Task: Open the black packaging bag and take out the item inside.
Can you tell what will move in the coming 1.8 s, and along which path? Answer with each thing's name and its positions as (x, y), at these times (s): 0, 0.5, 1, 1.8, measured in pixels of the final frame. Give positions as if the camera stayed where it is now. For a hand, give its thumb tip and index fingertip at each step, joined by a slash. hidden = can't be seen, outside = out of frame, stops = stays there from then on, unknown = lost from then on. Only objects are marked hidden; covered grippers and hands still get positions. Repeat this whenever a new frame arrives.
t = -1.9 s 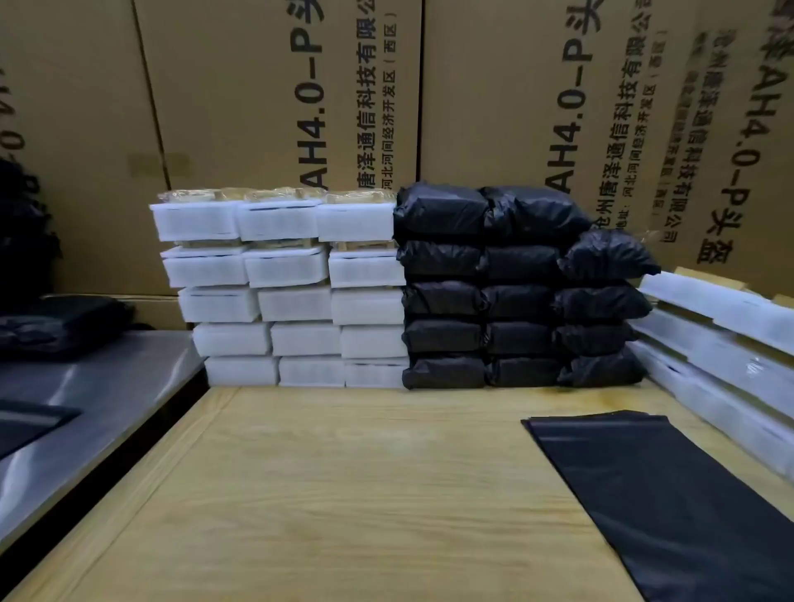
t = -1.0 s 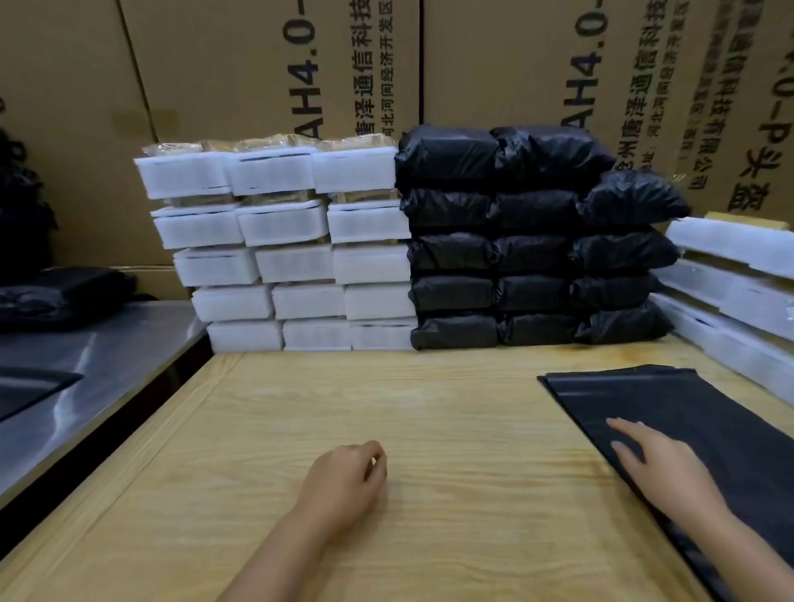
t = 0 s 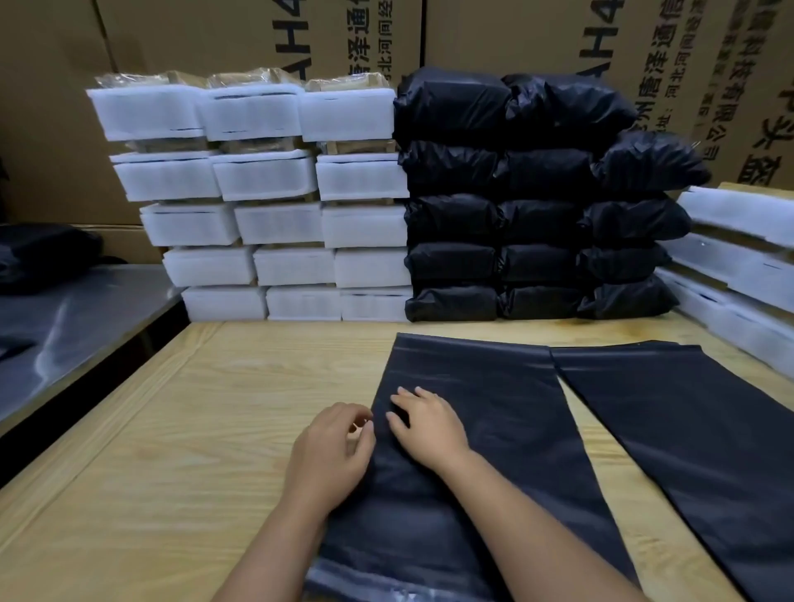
black plastic mailer bag: (471, 453) (438, 440) (436, 415) (434, 409)
left hand: (367, 427)/(370, 422) (377, 443)/(382, 424) (426, 474)/(416, 463) (406, 441)/(402, 445)
right hand: (389, 410)/(392, 394) (396, 394)/(395, 373) (443, 490)/(430, 469) (442, 465)/(442, 467)

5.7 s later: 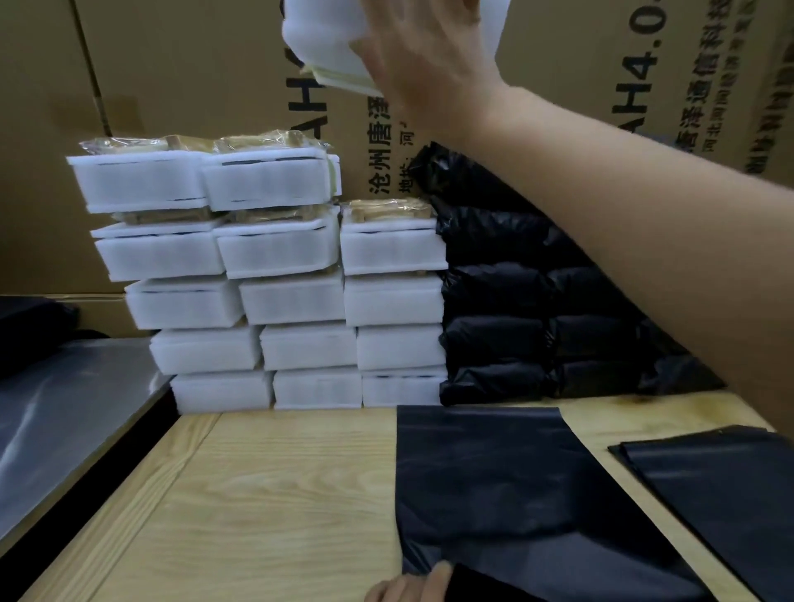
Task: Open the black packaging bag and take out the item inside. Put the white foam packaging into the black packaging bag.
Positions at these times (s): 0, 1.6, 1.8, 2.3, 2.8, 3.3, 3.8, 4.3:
black plastic mailer bag: hidden (551, 529) (572, 549) (519, 503) (536, 514) (533, 539) (516, 520) (516, 543)

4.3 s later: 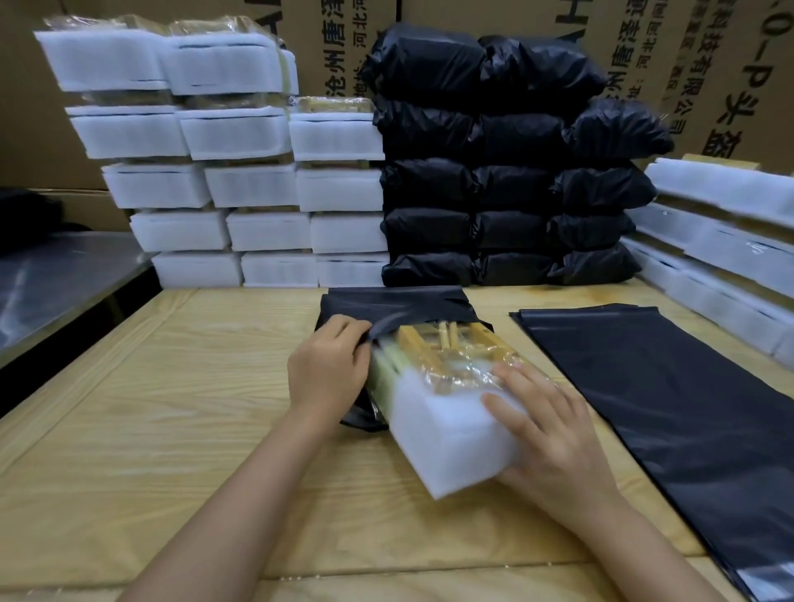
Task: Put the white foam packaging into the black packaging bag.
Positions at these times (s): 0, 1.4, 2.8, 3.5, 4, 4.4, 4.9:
black plastic mailer bag: (397, 329) (398, 326) (384, 326) (382, 343) (379, 343) (385, 338) (386, 341)
white foam package with wooden stand: (449, 400) (402, 365) (384, 372) (389, 357) (385, 358) (382, 334) (363, 347)
left hand: (362, 340)/(369, 325) (452, 458)/(431, 446) (477, 452)/(461, 402) (466, 435)/(448, 395) (396, 441)/(400, 403) (409, 400)/(401, 369) (353, 382)/(354, 366)
right hand: (486, 436)/(487, 390) (386, 443)/(390, 366) (367, 428)/(355, 344) (368, 338)/(386, 284) (424, 299)/(425, 308) (404, 373)/(408, 370) (396, 402)/(397, 380)

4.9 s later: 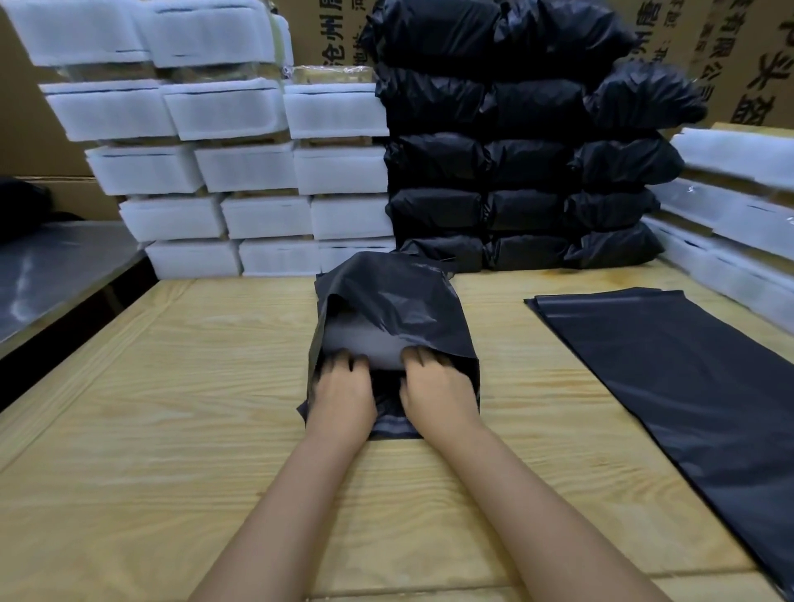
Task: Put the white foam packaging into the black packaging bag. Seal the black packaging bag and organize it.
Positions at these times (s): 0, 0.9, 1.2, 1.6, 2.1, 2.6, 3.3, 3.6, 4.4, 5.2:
left hand: (361, 377)/(360, 360) (375, 300)/(375, 274) (386, 387)/(377, 339) (384, 388)/(379, 349) (365, 370)/(367, 333) (370, 374)/(367, 345) (324, 422)/(302, 417) (311, 424)/(283, 437) (326, 405)/(294, 433) (306, 416)/(276, 450)
right hand: (406, 398)/(407, 375) (389, 337)/(404, 298) (393, 398)/(406, 345) (390, 388)/(409, 352) (409, 368)/(412, 328) (401, 370)/(417, 344) (387, 381)/(402, 351) (325, 419)/(327, 407) (315, 430)/(321, 426) (399, 433)/(401, 450)

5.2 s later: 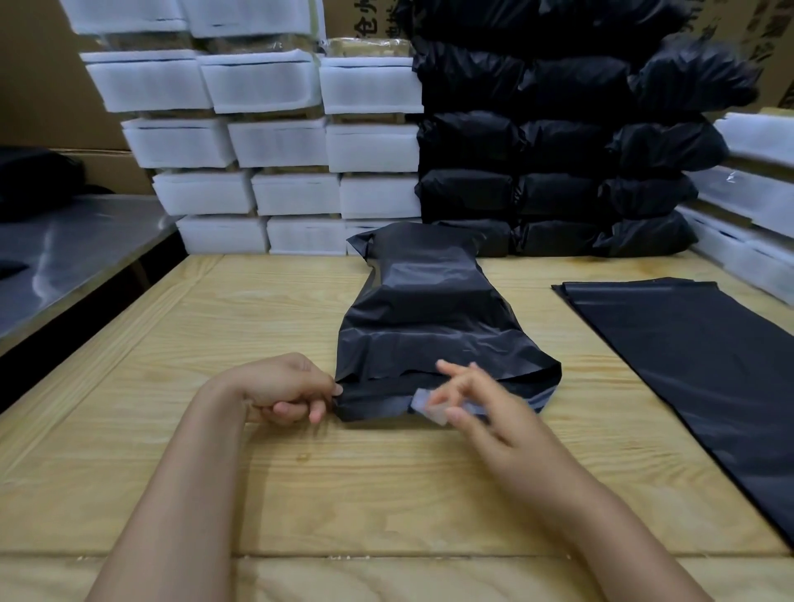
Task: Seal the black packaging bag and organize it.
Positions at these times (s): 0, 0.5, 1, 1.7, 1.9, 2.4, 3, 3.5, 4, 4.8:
black plastic mailer bag: (434, 318) (433, 322) (433, 324) (429, 327) (429, 325) (436, 319) (434, 313) (445, 309) (441, 305) (414, 315)

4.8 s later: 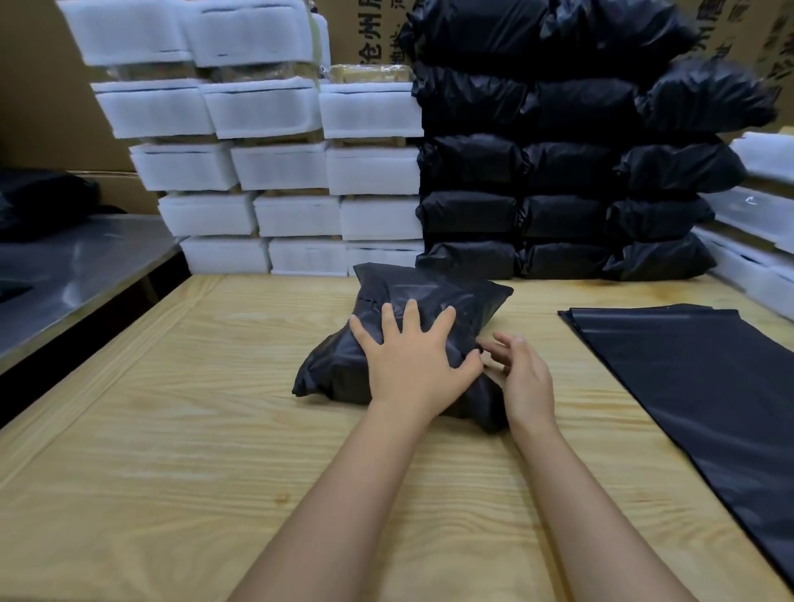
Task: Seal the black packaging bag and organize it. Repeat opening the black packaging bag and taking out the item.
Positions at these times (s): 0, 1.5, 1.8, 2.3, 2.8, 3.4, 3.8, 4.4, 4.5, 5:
black plastic mailer bag: (407, 344) (98, 356) stops
black plastic mailer bag: (713, 401) (713, 401) (713, 401) (704, 405) (627, 447) (477, 400) (426, 389) (440, 395) (440, 395) (440, 401)
left hand: (478, 350)/(450, 304) (327, 354)/(328, 327) (379, 389)/(376, 360) (382, 387)/(378, 361) (382, 387)/(378, 360) (411, 410)/(417, 403) (402, 390)/(382, 389) (421, 424)/(416, 422) (420, 412)/(415, 411) (419, 415)/(427, 429)
right hand: (513, 338)/(487, 334) (478, 350)/(464, 360) (497, 347)/(485, 342) (645, 382)/(645, 373) (515, 395)/(507, 383) (399, 331)/(412, 316) (438, 361)/(430, 344) (436, 453)/(426, 417) (435, 451)/(424, 421) (488, 382)/(472, 365)

